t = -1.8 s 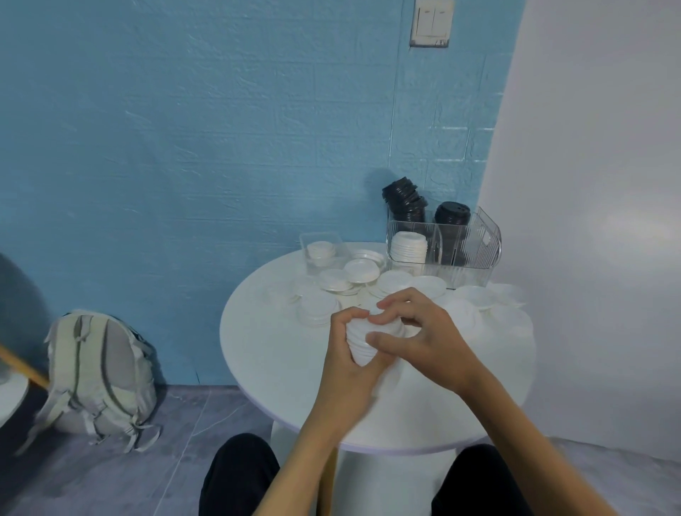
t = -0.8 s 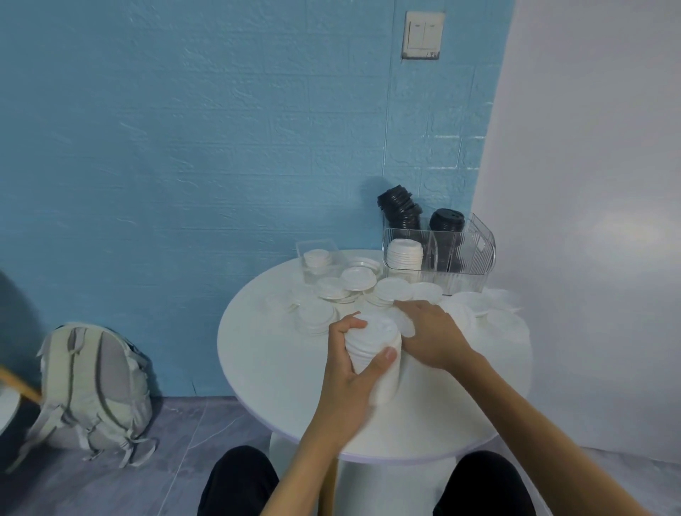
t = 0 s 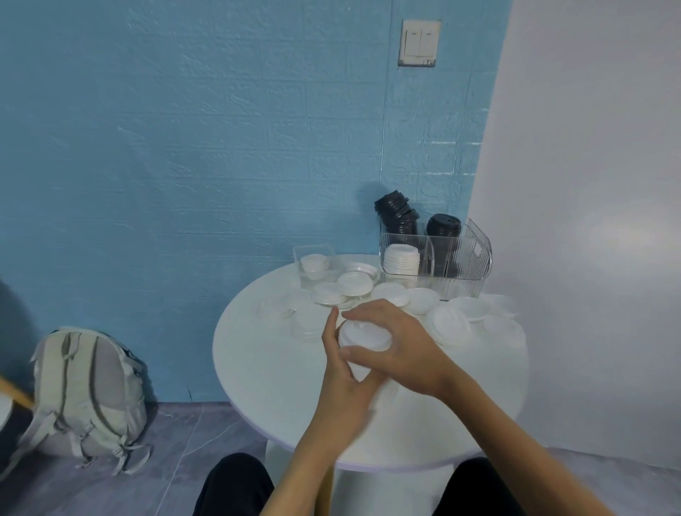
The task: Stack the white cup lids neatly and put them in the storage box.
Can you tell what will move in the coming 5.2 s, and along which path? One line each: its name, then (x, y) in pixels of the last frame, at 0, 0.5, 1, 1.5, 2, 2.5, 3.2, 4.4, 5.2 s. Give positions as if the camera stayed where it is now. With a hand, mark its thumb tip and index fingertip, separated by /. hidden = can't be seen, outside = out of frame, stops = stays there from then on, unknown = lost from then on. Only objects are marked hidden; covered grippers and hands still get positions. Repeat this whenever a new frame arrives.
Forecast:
tall stack of white lids: (368, 364) (372, 370) (382, 365) (409, 215) (408, 209) (409, 217) (410, 226) (407, 225) (403, 231)
white cup lid: (365, 335) (362, 336) (378, 333) (404, 186) (407, 188) (410, 198) (407, 208) (406, 207) hidden
left hand: (392, 358)/(336, 303) (386, 354)/(360, 312) (376, 338)/(369, 310) (396, 190)/(398, 176) (399, 185)/(401, 181) (402, 195)/(404, 194) (397, 205)/(394, 197) (398, 201)/(403, 199) (367, 138)/(367, 120)
right hand: (343, 352)/(342, 318) (367, 331)/(351, 318) (406, 325)/(368, 327) (423, 185)/(395, 196) (416, 182)/(399, 197) (418, 195)/(402, 206) (420, 202)/(408, 214) (419, 199)/(407, 208) (429, 120)/(418, 107)

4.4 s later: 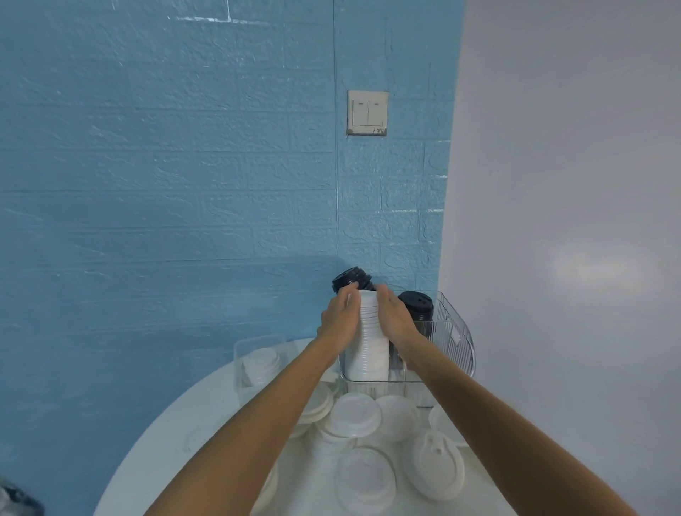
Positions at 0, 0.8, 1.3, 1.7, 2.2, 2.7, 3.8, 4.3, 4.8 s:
white cup lid: (365, 480) (365, 480) (365, 480) (365, 480) (365, 480) (365, 480) (349, 504) outside outside
left hand: (357, 289)/(363, 283) (289, 255)/(292, 221) outside (273, 498)/(240, 450) outside/(269, 510) outside outside outside outside/(267, 513)
right hand: (382, 284)/(369, 292) (375, 233)/(360, 207) outside outside outside outside outside/(340, 472) outside/(307, 499) outside

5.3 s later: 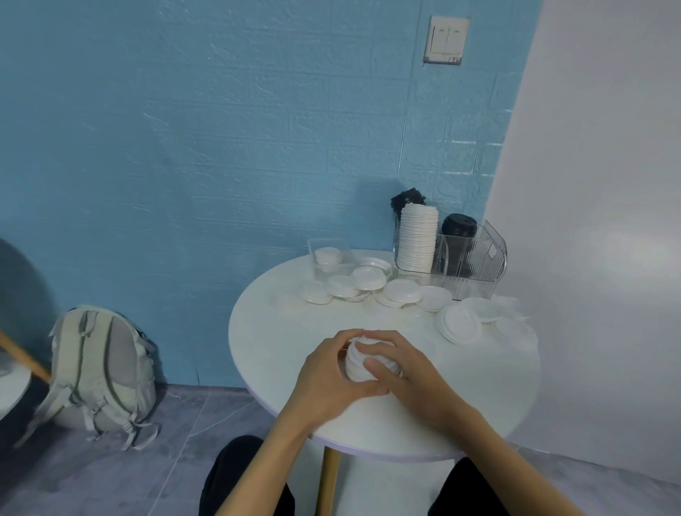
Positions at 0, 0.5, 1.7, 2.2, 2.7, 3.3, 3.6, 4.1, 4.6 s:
white cup lid: hidden (416, 339) (373, 357) (372, 355) (371, 355) hidden hidden hidden hidden
white cup lid: (460, 322) (460, 322) (460, 322) (451, 319) (394, 320) (364, 356) (373, 352) stops
white cup lid: hidden hidden hidden hidden hidden (456, 324) (456, 324) (445, 323) (432, 317)
left hand: (389, 389)/(368, 332) (385, 384)/(374, 343) (394, 394)/(373, 325) (388, 380)/(375, 338) (392, 379)/(367, 320) (384, 380)/(367, 321) (389, 371)/(374, 322) stops
right hand: (365, 361)/(356, 348) (398, 338)/(398, 320) (366, 365)/(363, 361) (424, 324)/(448, 291) (371, 331)/(386, 292) (358, 351)/(348, 337) (386, 329)/(378, 316) (427, 333)/(439, 308) (409, 330)/(425, 299)

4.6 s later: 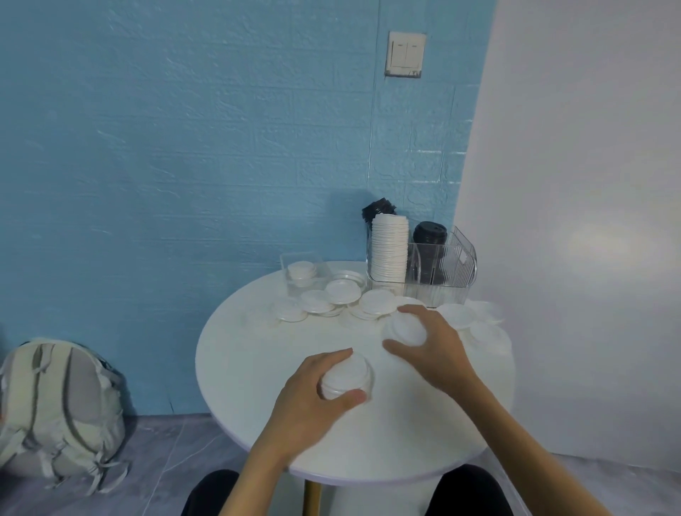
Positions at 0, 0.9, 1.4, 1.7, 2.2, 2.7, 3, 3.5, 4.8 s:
short stack of white lids: (346, 379) (339, 382) (354, 379) (354, 379) (355, 378) (343, 364) (353, 363) (368, 355) (377, 355)
white cup lid: (405, 330) (340, 371) (357, 368) (358, 368) (357, 367) hidden hidden hidden hidden
white cup lid: (491, 336) (491, 336) (488, 333) (486, 332) (483, 332) (356, 347) (356, 352) (370, 350) (380, 347)
left hand: (365, 392)/(352, 348) (354, 401)/(342, 332) (368, 397)/(356, 352) (366, 399)/(357, 353) (370, 398)/(358, 354) (373, 375)/(336, 328) (374, 380)/(356, 331) (397, 374)/(377, 327) (401, 370)/(381, 329)
right hand: (384, 344)/(399, 311) (323, 389)/(322, 355) (434, 319)/(452, 293) (463, 336)/(487, 317) (460, 332)/(474, 322) (345, 362)/(348, 338) (345, 366)/(348, 349) (378, 355)/(363, 346) (461, 312)/(467, 300)

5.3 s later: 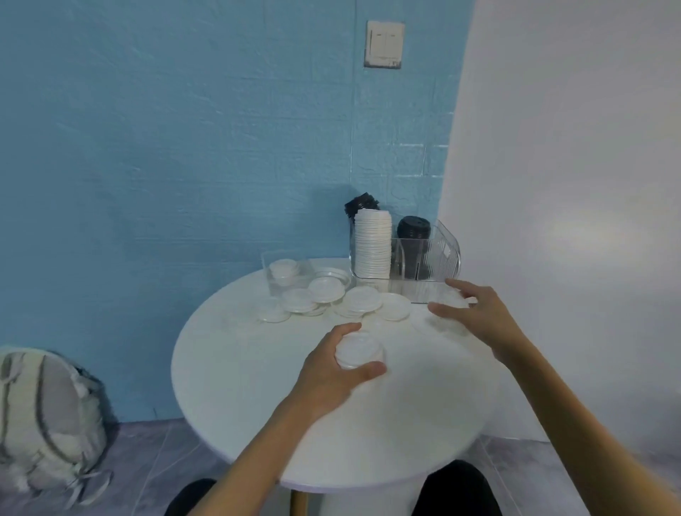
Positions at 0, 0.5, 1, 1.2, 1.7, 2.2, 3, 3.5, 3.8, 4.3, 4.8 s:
short stack of white lids: (360, 354) (346, 349) (345, 353) (350, 358) (354, 351) (355, 353) (351, 350) (350, 351) (350, 346) (349, 347) (348, 353)
white cup lid: (450, 298) (347, 324) (345, 343) (350, 353) (354, 345) (355, 347) (350, 343) hidden hidden hidden hidden
white cup lid: (447, 318) (447, 318) (447, 318) (447, 318) (447, 318) (425, 321) (354, 307) (347, 344) stops
left hand: (389, 369)/(363, 327) (381, 365)/(341, 315) (379, 371)/(350, 316) (377, 379)/(357, 319) (383, 369)/(361, 320) (382, 370)/(363, 327) (381, 369)/(341, 308) (380, 369)/(350, 317) (382, 370)/(350, 314) (374, 351)/(354, 313) (373, 350)/(358, 327)
right hand: (429, 302)/(443, 280) (332, 340)/(357, 319) (342, 345)/(337, 348) (340, 358)/(337, 349) (403, 308)/(419, 291) (410, 324)/(423, 304) (363, 289)/(362, 287) (347, 351)/(338, 331) (349, 349)/(347, 325) (380, 303)/(378, 299) (385, 323)/(398, 318)

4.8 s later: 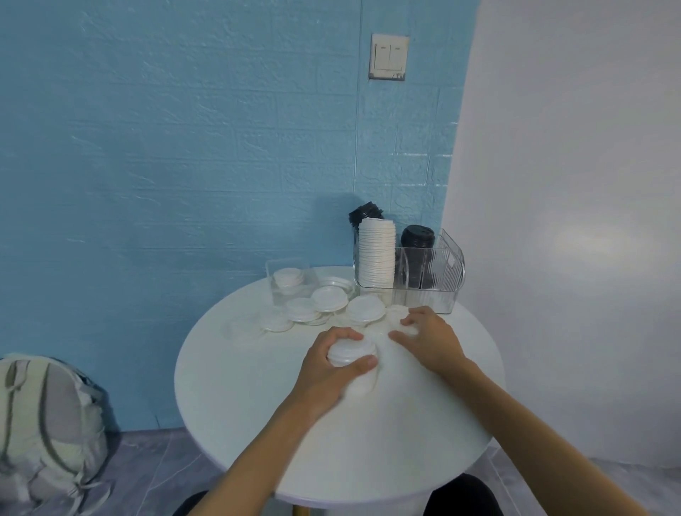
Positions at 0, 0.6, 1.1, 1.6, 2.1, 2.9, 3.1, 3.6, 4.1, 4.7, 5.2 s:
white cup lid: (400, 318) (364, 323) (350, 344) (353, 343) (351, 344) hidden hidden hidden hidden hidden hidden
white cup lid: (365, 309) (365, 309) (365, 309) (367, 307) (381, 299) (349, 342) (354, 344) (354, 342) (354, 343) hidden hidden
white cup lid: hidden hidden hidden hidden (356, 312) (356, 312) (356, 312) (351, 317) (378, 292) (354, 339) (357, 346)
left hand: (378, 361)/(363, 337) (377, 362)/(344, 311) (378, 359)/(358, 323) (378, 359)/(357, 328) (377, 357)/(354, 324) (378, 363)/(355, 318) (380, 364)/(357, 324) (381, 367)/(357, 326) (379, 365)/(356, 326) (383, 363)/(349, 311) (382, 372)/(359, 324)
right hand: (390, 332)/(403, 328) (372, 300)/(370, 301) (351, 330)/(352, 331) (353, 309)/(367, 304) (369, 302)/(375, 290) (357, 344)/(340, 340) (367, 311)/(361, 309) (348, 330)/(346, 314) (375, 293)/(381, 283) (357, 326)/(348, 325) (352, 340)/(354, 339)

